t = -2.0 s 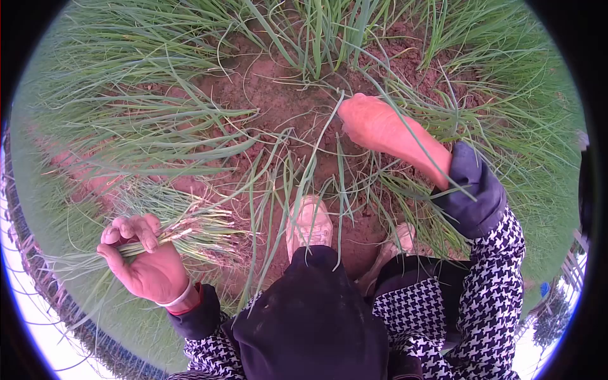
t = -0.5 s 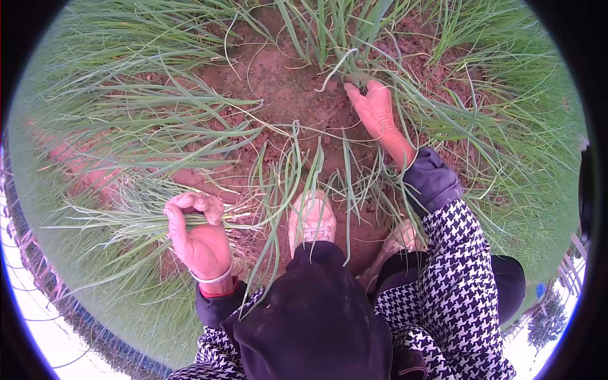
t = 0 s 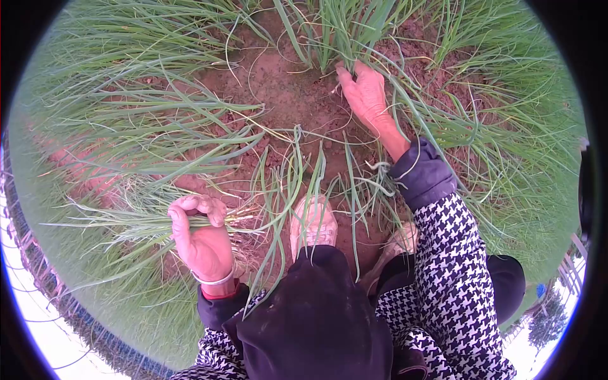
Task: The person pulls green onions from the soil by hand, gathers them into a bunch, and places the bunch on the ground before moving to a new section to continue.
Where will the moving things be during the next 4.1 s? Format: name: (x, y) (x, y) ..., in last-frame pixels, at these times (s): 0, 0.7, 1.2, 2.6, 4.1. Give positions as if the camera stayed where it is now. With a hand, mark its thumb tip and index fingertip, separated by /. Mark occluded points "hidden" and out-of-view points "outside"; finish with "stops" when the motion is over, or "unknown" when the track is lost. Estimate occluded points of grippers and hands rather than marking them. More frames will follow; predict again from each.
bunch of green onions: (171, 224) (178, 212) (149, 239) (153, 220) (149, 198)
left hand: (170, 211)/(191, 204) (217, 206)/(204, 164) (135, 243)/(157, 226) (175, 216)/(185, 204) (177, 182)/(186, 175)
right hand: (341, 67)/(346, 68) (235, 179)/(236, 165) (355, 77)/(353, 71) (359, 71)/(356, 67) (349, 84)/(354, 84)

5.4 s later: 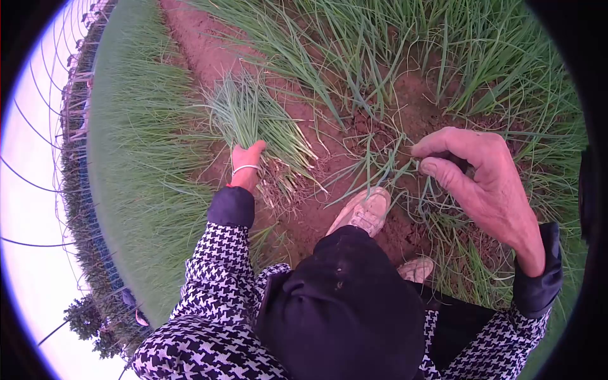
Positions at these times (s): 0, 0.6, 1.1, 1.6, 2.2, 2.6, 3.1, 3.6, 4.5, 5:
large bundle of green onions: (277, 133) (253, 135) (258, 137) (252, 130) (241, 163) (189, 112) (504, 286) (408, 364) (363, 327) hidden
left hand: (263, 142)/(254, 142) (239, 158)/(241, 167) (245, 148)/(260, 153) (251, 153)/(262, 152) (273, 201)/(272, 192) (190, 152)/(210, 122) (409, 363)/(479, 315) outside/(468, 370) outside (183, 111)/(184, 115)
right hand: (433, 163)/(428, 149) (270, 147)/(289, 118) (292, 127)/(315, 119) (259, 182)/(282, 156) (281, 201)/(277, 142) (236, 195)/(237, 82) (399, 374)/(457, 353) (405, 356)/(406, 350) (353, 313)/(350, 300) (364, 297)/(369, 292)

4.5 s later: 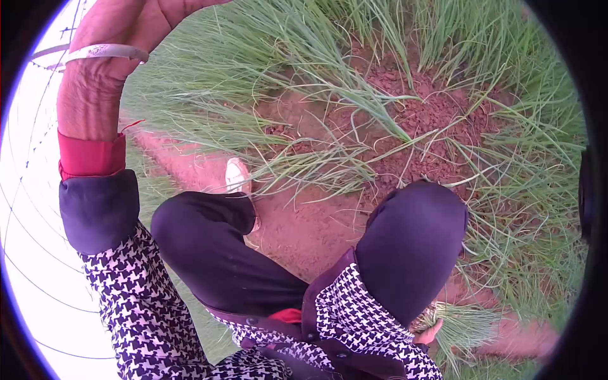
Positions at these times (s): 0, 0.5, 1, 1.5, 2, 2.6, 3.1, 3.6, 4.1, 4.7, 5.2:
bunch of green onions: hidden hidden hidden hidden (229, 153) (201, 157) (206, 147) (198, 151) (217, 126) (186, 147) (199, 136)
left hand: outside (195, 185)/(197, 189) (234, 154)/(235, 147) (247, 143)/(248, 134) (234, 150)/(234, 140) (207, 157)/(205, 154) (209, 144)/(208, 139) (210, 148)/(208, 143) (222, 134)/(221, 130) (197, 144)/(198, 143) (208, 145)/(207, 144)
right hand: (442, 318)/(433, 309) (456, 296)/(455, 290) (468, 261)/(480, 258) (505, 259)/(520, 259) (414, 98)/(439, 89) (401, 96)/(399, 71) (403, 100)/(398, 72) (400, 94)/(392, 65) (399, 85)/(407, 68) (410, 84)/(420, 74) (403, 94)/(398, 68)

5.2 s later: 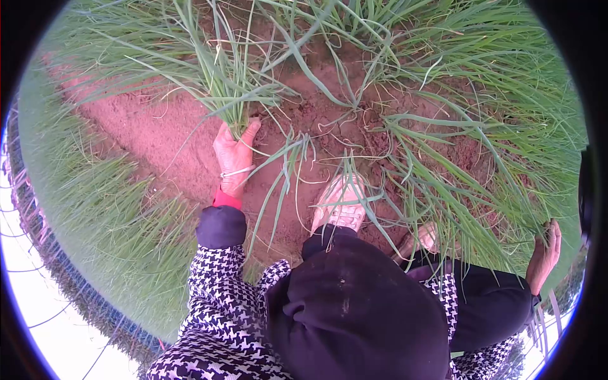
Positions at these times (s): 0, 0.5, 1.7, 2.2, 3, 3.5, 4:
bunch of green onions: (231, 100) (223, 90) (226, 59) (242, 53) (156, 94) (186, 130) (190, 125)
left hand: (256, 125)/(251, 120) (250, 105)/(241, 100) (240, 85)/(230, 82) (241, 84)/(237, 77) (197, 93)/(192, 88) (220, 119)/(233, 123) (224, 119)/(243, 123)
right hand: (545, 238)/(553, 219) (551, 221)/(553, 209) (550, 224)/(554, 210) (553, 222)/(557, 210) (579, 233)/(581, 210) (395, 92)/(397, 95) (399, 72)/(394, 64)

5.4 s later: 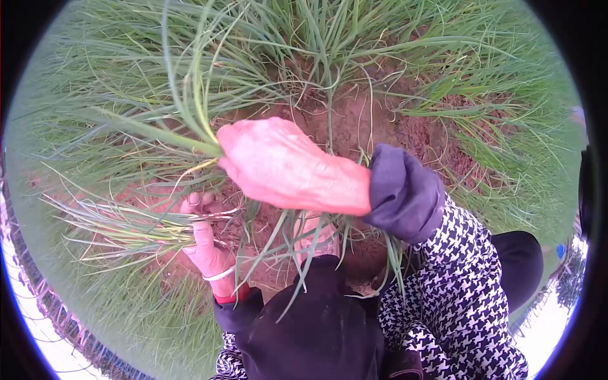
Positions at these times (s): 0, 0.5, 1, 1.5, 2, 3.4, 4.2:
bunch of green onions: (161, 231) (137, 261) (143, 266) (144, 261) (142, 255) (144, 261) (151, 259)
left hand: (197, 217)/(192, 198) (147, 250)/(158, 240) (162, 250)/(175, 241) (164, 248)/(176, 236) (163, 240)/(178, 229) (167, 247)/(180, 238) (174, 245)/(185, 232)
right hand: (240, 167)/(245, 154) (369, 105)/(370, 104) (333, 88)/(329, 76) (326, 91)/(315, 79) (336, 63)/(339, 57) (341, 46)/(346, 39) (356, 6)/(356, 16)

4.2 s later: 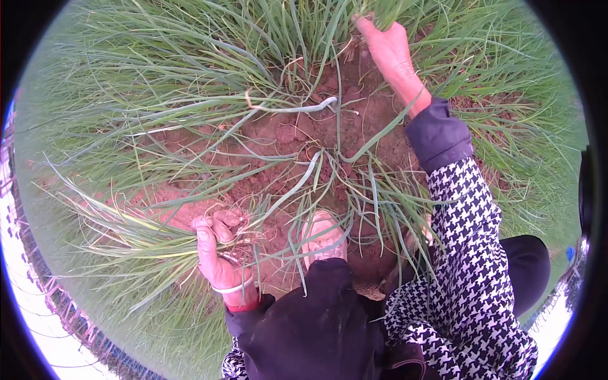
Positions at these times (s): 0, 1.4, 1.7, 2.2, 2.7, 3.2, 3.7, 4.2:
bunch of green onions: (176, 243) (165, 246) (163, 253) (162, 244) (169, 246) (180, 252) (169, 245) (169, 242)
left hand: (198, 231)/(208, 221) (181, 242)/(187, 223) (179, 246)/(182, 227) (180, 238)/(186, 221) (187, 237)/(193, 218) (196, 242)/(200, 224) (184, 237)/(191, 219) (185, 232)/(190, 214)
right hand: (357, 19)/(359, 28) (342, 54)/(353, 51) (347, 62)/(352, 63) (321, 100)/(321, 94) (310, 91)/(316, 85) (300, 90)/(302, 81) (295, 85)/(299, 78) (289, 81)/(297, 74)

